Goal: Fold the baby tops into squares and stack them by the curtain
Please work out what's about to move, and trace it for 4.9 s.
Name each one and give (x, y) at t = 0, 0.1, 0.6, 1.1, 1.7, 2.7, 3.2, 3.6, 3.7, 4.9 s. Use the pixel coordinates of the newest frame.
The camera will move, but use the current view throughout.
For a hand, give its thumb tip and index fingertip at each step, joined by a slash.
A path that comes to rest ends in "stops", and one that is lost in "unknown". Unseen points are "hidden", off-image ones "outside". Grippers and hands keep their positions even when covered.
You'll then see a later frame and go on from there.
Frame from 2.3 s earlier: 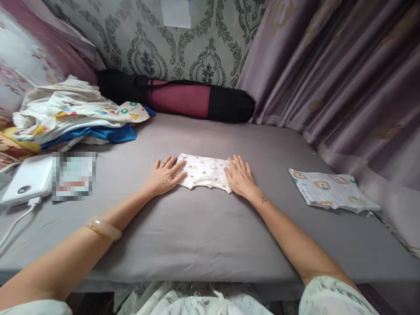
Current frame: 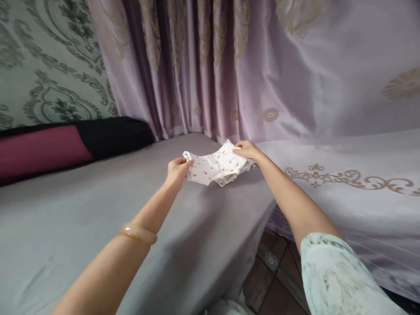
folded white baby top with small prints: (215, 165) (222, 163) (233, 161) (228, 165) stops
left hand: (196, 161)/(193, 163) (203, 159)/(201, 162) (218, 161)/(214, 161) (216, 171)/(208, 164) (220, 177)/(215, 169) (163, 191)/(164, 190) (78, 215)/(83, 217) outside outside unknown
right hand: (234, 151)/(233, 150) (240, 149)/(238, 148) (246, 146)/(245, 142) (245, 151)/(244, 151) (237, 153)/(236, 152) unknown

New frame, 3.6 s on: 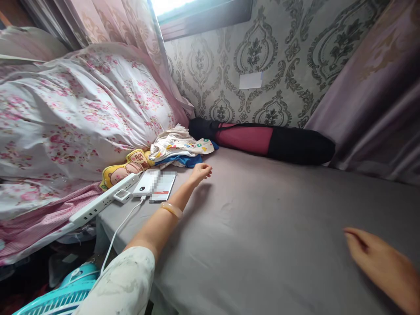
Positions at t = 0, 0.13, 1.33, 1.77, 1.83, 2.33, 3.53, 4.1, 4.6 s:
pale pink long-sleeved baby top: (172, 138) (172, 138) hidden (178, 131) (180, 129) (194, 130) (264, 165) (277, 176) (256, 178)
left hand: (212, 168)/(212, 170) (200, 162)/(201, 164) unknown

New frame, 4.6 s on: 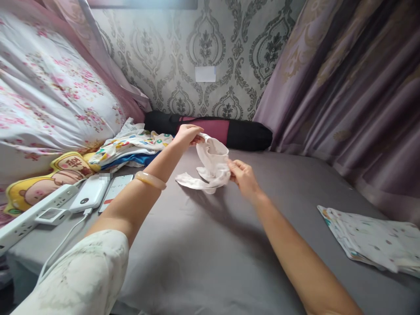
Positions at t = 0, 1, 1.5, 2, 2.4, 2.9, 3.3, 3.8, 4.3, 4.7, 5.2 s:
pale pink long-sleeved baby top: (211, 166) (240, 176) (244, 183) (219, 178) (220, 194) (223, 197) (230, 157) (242, 146) (245, 144) (243, 158) (247, 163)
right hand: (225, 161)/(228, 172) (254, 150)/(255, 148) (257, 161)/(258, 162) (251, 169)/(246, 168) (241, 173)/(254, 184) (255, 181)/(259, 185) (272, 135)/(271, 139) (280, 122)/(277, 123) (279, 119)/(276, 127) (269, 125)/(266, 127) (277, 128)/(274, 134)

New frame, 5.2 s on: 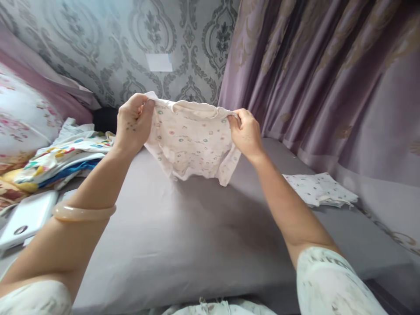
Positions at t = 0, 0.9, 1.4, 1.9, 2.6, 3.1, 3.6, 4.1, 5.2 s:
pale pink long-sleeved baby top: (192, 142) (199, 202) (200, 193) (201, 186) stops
left hand: (153, 103)/(154, 109) (179, 164)/(179, 167) (181, 160)/(181, 161) (184, 156)/(183, 157) (192, 154)/(190, 156) (201, 155)/(202, 154) (221, 164)/(223, 162) (223, 165)/(225, 162) (224, 170)/(226, 161)
right hand: (227, 112)/(228, 118) (218, 164)/(218, 164) (217, 160)/(218, 162) (217, 156)/(218, 157) (210, 155)/(211, 155) (243, 169)/(243, 174) (246, 190)/(249, 192) (263, 162)/(263, 161) (221, 164)/(223, 159)

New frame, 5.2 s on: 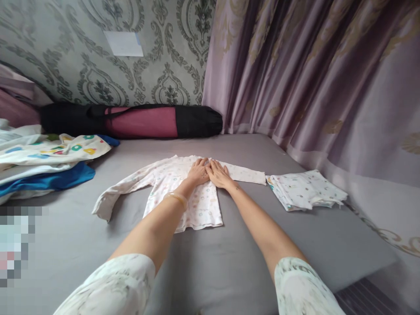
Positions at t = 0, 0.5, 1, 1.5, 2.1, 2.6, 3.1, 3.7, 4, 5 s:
pale pink long-sleeved baby top: (190, 194) (190, 194) (190, 194) (190, 194) (184, 192) stops
left hand: (211, 173)/(213, 163) (216, 173)/(214, 165) (187, 170)/(186, 162) (109, 194)/(104, 187) (105, 206)/(107, 209) (80, 188)/(85, 179) (83, 187)/(91, 180) (116, 176)/(123, 176) (150, 174)/(157, 168) (106, 184)/(103, 177)
right hand: (206, 167)/(210, 161) (233, 172)/(237, 167) (203, 167)/(202, 163) (190, 163)/(191, 160) (158, 165)/(165, 161) (158, 166)/(164, 160) (153, 170)/(157, 162) stops

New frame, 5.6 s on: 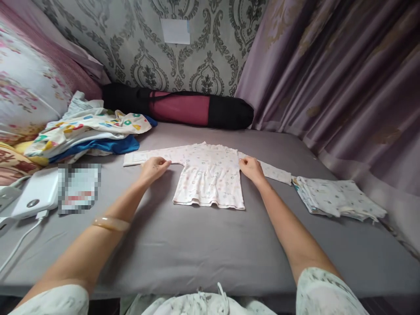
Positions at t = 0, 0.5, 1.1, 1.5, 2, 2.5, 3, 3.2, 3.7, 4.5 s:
left hand: (169, 162)/(166, 167) (185, 166)/(183, 171) (180, 166)/(179, 169) (185, 184)/(175, 190) (180, 190)/(167, 195) (182, 189)/(170, 192) (177, 181)/(170, 183) (198, 171)/(201, 172) (200, 182)/(201, 169) (205, 176)/(201, 175)
right hand: (240, 160)/(238, 164) (236, 172)/(238, 176) (238, 172)/(240, 175) (237, 190)/(244, 199) (240, 199)/(251, 205) (242, 200)/(254, 205) (241, 190)/(250, 197) (223, 170)/(221, 168) (213, 182)/(215, 169) (243, 215)/(232, 207)

